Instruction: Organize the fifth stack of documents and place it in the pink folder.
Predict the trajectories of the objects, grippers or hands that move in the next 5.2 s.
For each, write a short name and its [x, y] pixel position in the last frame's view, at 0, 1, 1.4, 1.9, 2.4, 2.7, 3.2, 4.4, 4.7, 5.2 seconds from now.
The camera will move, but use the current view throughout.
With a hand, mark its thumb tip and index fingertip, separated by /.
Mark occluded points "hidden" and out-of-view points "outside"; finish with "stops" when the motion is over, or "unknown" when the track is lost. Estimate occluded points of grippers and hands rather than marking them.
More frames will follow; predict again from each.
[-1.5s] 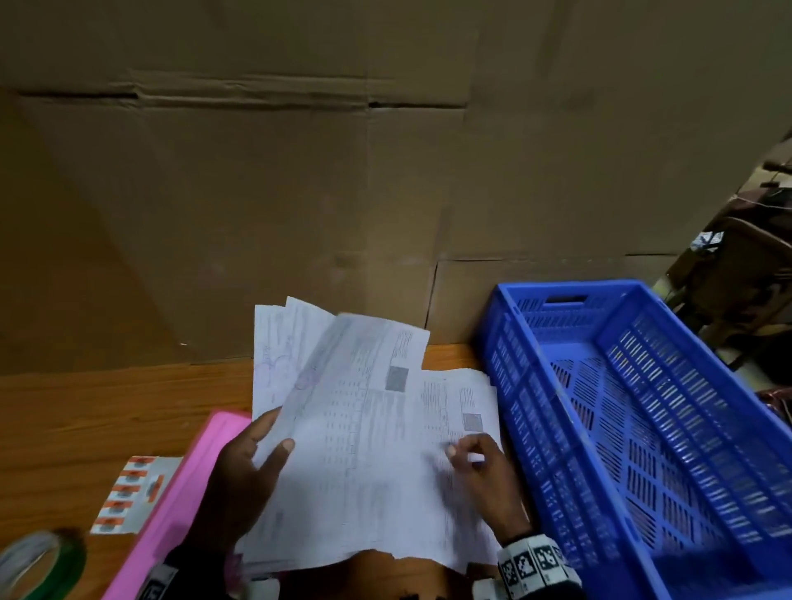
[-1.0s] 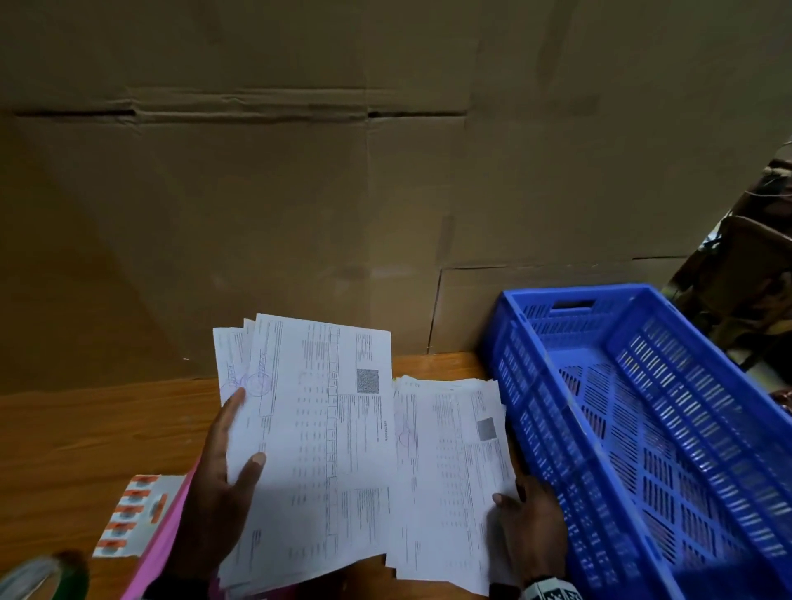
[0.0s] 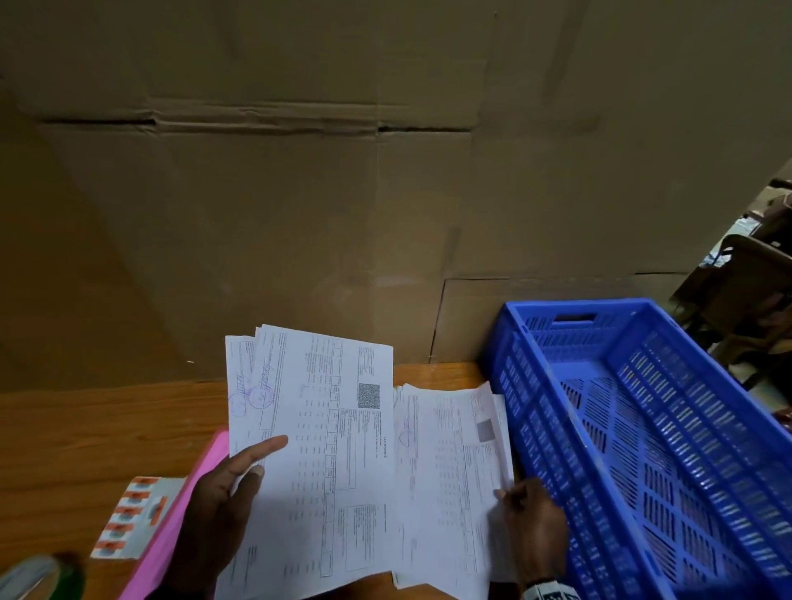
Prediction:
stack of printed documents: [309, 464] [344, 464] [297, 461] [301, 465] [310, 467] [333, 464] [305, 463] [321, 468] [311, 460] [313, 460]
stamped invoice sheet: [452, 485] [359, 461] [303, 455] [309, 460] [310, 467] hidden hidden hidden hidden hidden
printed form with low QR code: hidden [474, 479] [443, 484] [443, 479] [408, 428] [339, 462] [313, 458] hidden hidden hidden
stamped invoice sheet: hidden hidden hidden hidden hidden [463, 481] [449, 489] [353, 471] [319, 456] [319, 457]
left hand: [258, 465]/[278, 429] [317, 472]/[321, 449] [271, 470]/[239, 420] [274, 468]/[256, 406] [293, 447]/[312, 440] [304, 464]/[308, 444] [266, 469]/[267, 437] [305, 467]/[285, 440] [273, 458]/[255, 421] [274, 460]/[253, 400]
right hand: [501, 497]/[512, 502] [436, 462]/[442, 470] [487, 528]/[506, 503] [499, 501]/[506, 498] [465, 447]/[468, 430] [421, 472]/[435, 483] [486, 505]/[507, 492] [451, 476]/[464, 490] [482, 516]/[511, 490] [498, 493]/[507, 481]

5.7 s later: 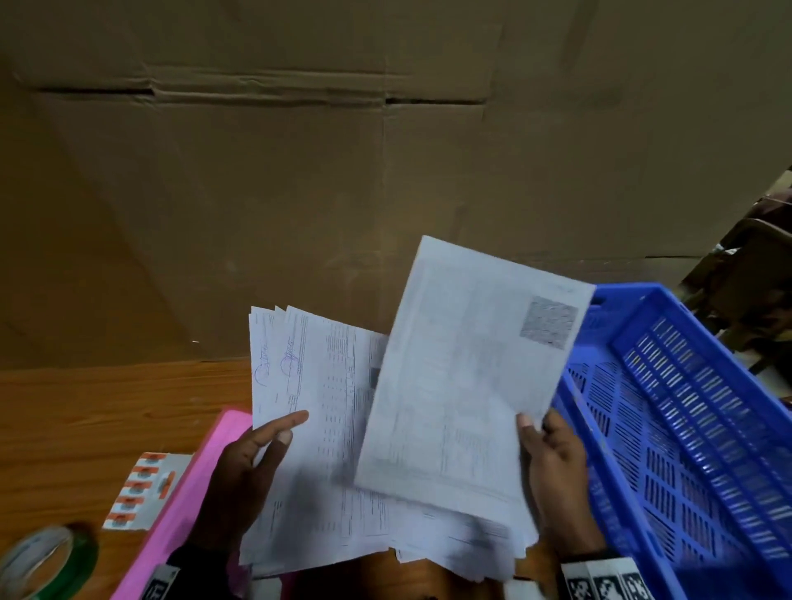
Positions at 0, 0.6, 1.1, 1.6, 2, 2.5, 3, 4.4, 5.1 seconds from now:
stack of printed documents: [319, 439] [345, 457] [321, 462] [318, 461] [314, 463] [355, 487] [344, 552] [369, 591] outside
printed form with corner QR code: [470, 377] [353, 460] [324, 465] [323, 465] [319, 466] hidden hidden hidden hidden
lightly printed invoice sheet: hidden [472, 470] [455, 470] [457, 472] [478, 394] [358, 490] [347, 560] outside outside
left hand: [285, 433]/[303, 411] [303, 451]/[293, 399] [282, 445]/[284, 391] [281, 444]/[295, 409] [290, 436]/[310, 414] [315, 472]/[314, 440] [286, 545]/[291, 494] outside/[297, 574] outside/[241, 518]
right hand: [521, 413]/[516, 396] [447, 471]/[470, 466] [495, 483]/[510, 483] [509, 472]/[515, 467] [532, 416]/[532, 414] [416, 483]/[421, 474] [392, 547]/[390, 512] outside/[427, 576] outside/[450, 573]

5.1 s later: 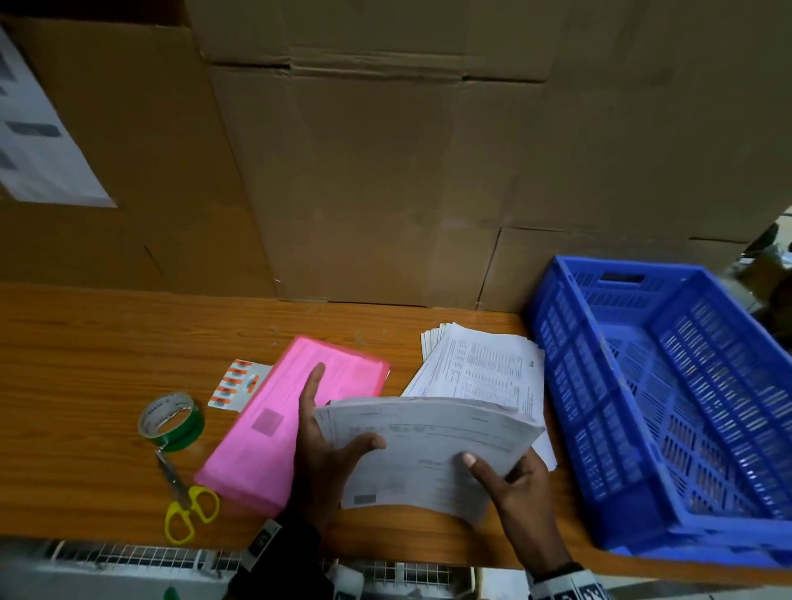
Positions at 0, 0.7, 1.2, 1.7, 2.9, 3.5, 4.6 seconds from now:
stack of printed documents: [423, 452] [437, 448] [437, 435] [438, 447] [436, 432] [431, 451] [440, 433]
lightly printed invoice sheet: [423, 455] [437, 453] [437, 438] [438, 450] [436, 436] [431, 453] [440, 435]
left hand: [387, 435]/[330, 371] [398, 436]/[381, 412] [411, 444]/[396, 411] [395, 430]/[388, 404] [398, 445]/[377, 423] [402, 478]/[378, 453] [405, 433]/[390, 405]
right hand: [463, 459]/[479, 437] [469, 455]/[481, 438] [448, 456]/[464, 433] [471, 450]/[479, 437] [464, 456]/[475, 433] [450, 479]/[458, 454] [470, 447]/[480, 424]

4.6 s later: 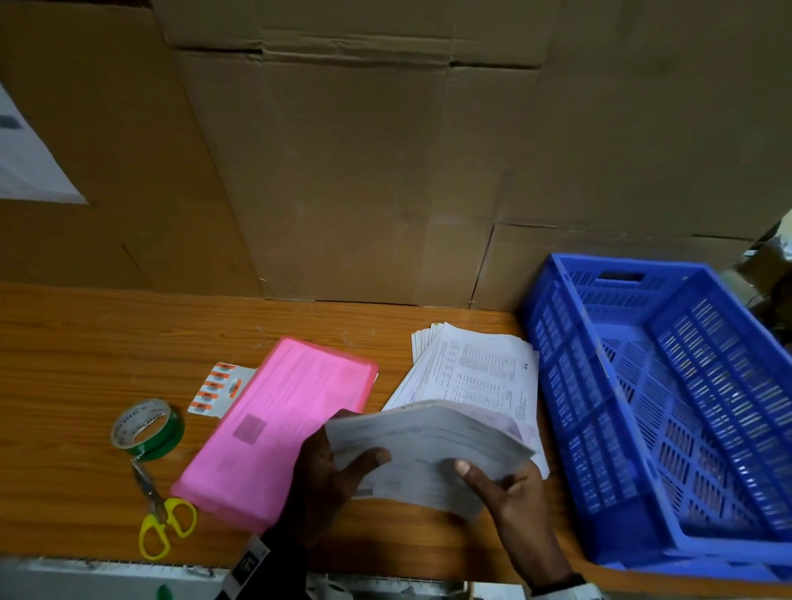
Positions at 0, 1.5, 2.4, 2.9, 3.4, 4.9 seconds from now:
stack of printed documents: [427, 455] [451, 447] [345, 444] [329, 443] [303, 443] [182, 369]
pink plastic folder: [277, 430] [281, 432] [258, 427] [261, 426] [252, 423] [184, 372]
lightly printed invoice sheet: [427, 458] [459, 457] [371, 442] [363, 445] [355, 455] hidden
left hand: [388, 458]/[373, 425] [315, 464]/[317, 424] [294, 486]/[319, 467] [296, 507]/[321, 462] [312, 480]/[331, 440] [282, 461]/[315, 419]
right hand: [459, 469]/[470, 443] [484, 468]/[487, 461] [411, 445]/[403, 444] [389, 449]/[385, 447] [379, 460]/[370, 457] [309, 427]/[308, 423]

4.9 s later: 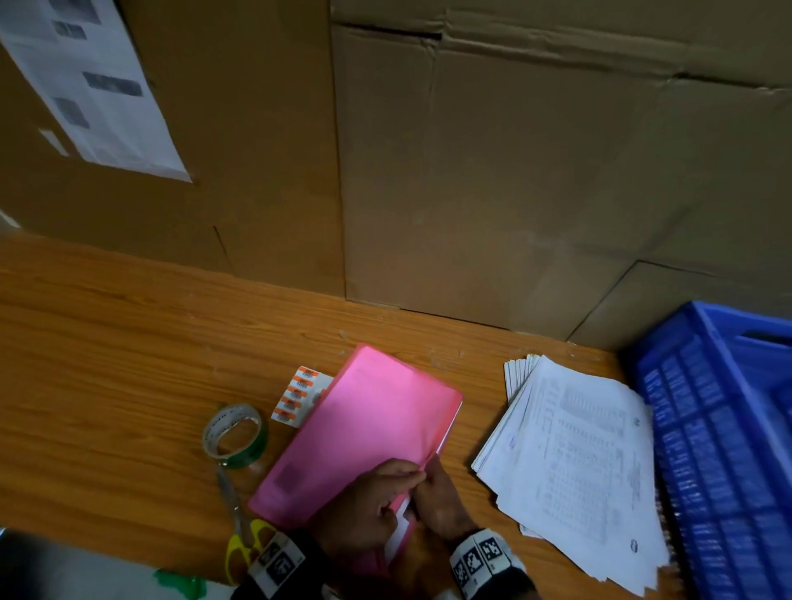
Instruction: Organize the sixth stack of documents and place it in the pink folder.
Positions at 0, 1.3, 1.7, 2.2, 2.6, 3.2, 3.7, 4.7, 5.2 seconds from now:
stack of printed documents: [369, 452] [455, 429] stops
pink plastic folder: [359, 445] [551, 433] stops
thin stack of printed documents: hidden [576, 473] [598, 464] [541, 419] [529, 412] [512, 402] [549, 412] [484, 426] [493, 413]
printed form with corner QR code: hidden hidden hidden [592, 479] [587, 472] [696, 418] [578, 405] [476, 426] [485, 413]
printed table sheet: hidden hidden hidden hidden hidden hidden hidden [575, 470] [644, 424]
left hand: [388, 508]/[425, 465] [535, 464]/[548, 464] [534, 456]/[548, 418] [511, 418]/[516, 393] unknown
right hand: [410, 466]/[407, 461] [641, 507]/[652, 505] [665, 485]/[668, 487] [616, 486]/[641, 481] [654, 507]/[657, 509] [767, 464]/[762, 475] [648, 417]/[663, 449] [639, 487]/[652, 490] [725, 443]/[721, 454]

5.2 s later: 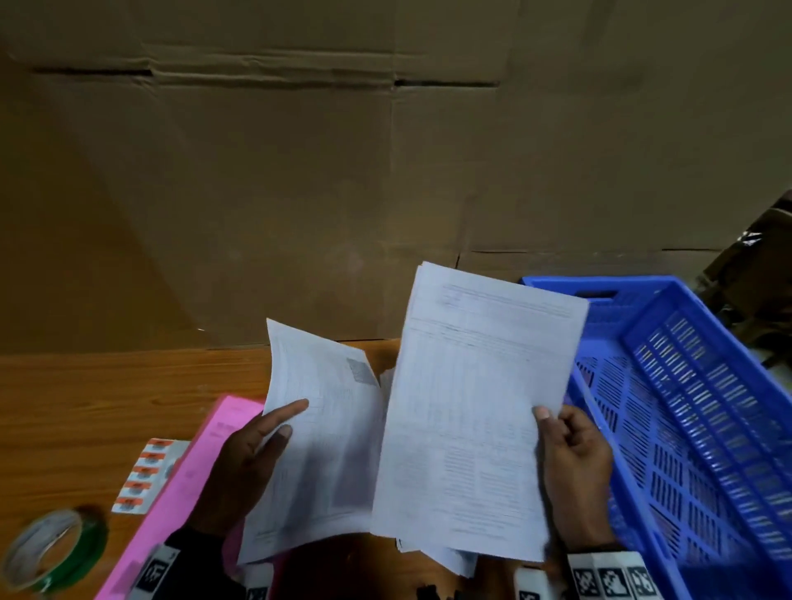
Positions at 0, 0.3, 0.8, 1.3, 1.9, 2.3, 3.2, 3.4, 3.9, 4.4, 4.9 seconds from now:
thin stack of printed documents: [319, 445] [324, 449] [382, 444] [383, 441] [319, 428] [321, 424] [371, 427] [332, 418] [312, 424] [313, 424] [318, 430]
printed table sheet: [476, 411] [412, 417] [395, 427] [387, 431] [320, 424] [323, 419] hidden hidden hidden hidden hidden
invoice with two purple stamps: hidden hidden hidden [493, 448] [449, 461] [458, 459] [372, 427] [334, 419] [312, 425] [313, 426] [318, 433]
sheet with dense text: hidden hidden hidden hidden hidden hidden [478, 468] [478, 468] [472, 469] [500, 472] [470, 508]
left hand: [291, 425]/[307, 400] [324, 430]/[335, 399] [326, 419]/[340, 441] [350, 448]/[344, 430] [288, 443]/[292, 393] [280, 434]/[296, 395] [338, 434]/[326, 416] [298, 430]/[295, 409] [282, 440]/[223, 368] [277, 440]/[289, 397] [300, 431]/[325, 399]
right hand: [541, 411]/[540, 422] [477, 415]/[496, 445] [469, 420]/[462, 433] [442, 427]/[443, 418] [488, 481]/[515, 463] [527, 468]/[529, 467] [437, 426]/[442, 431] [450, 463]/[480, 452] [514, 461]/[520, 462] [543, 447]/[543, 454] [509, 410]/[504, 408]

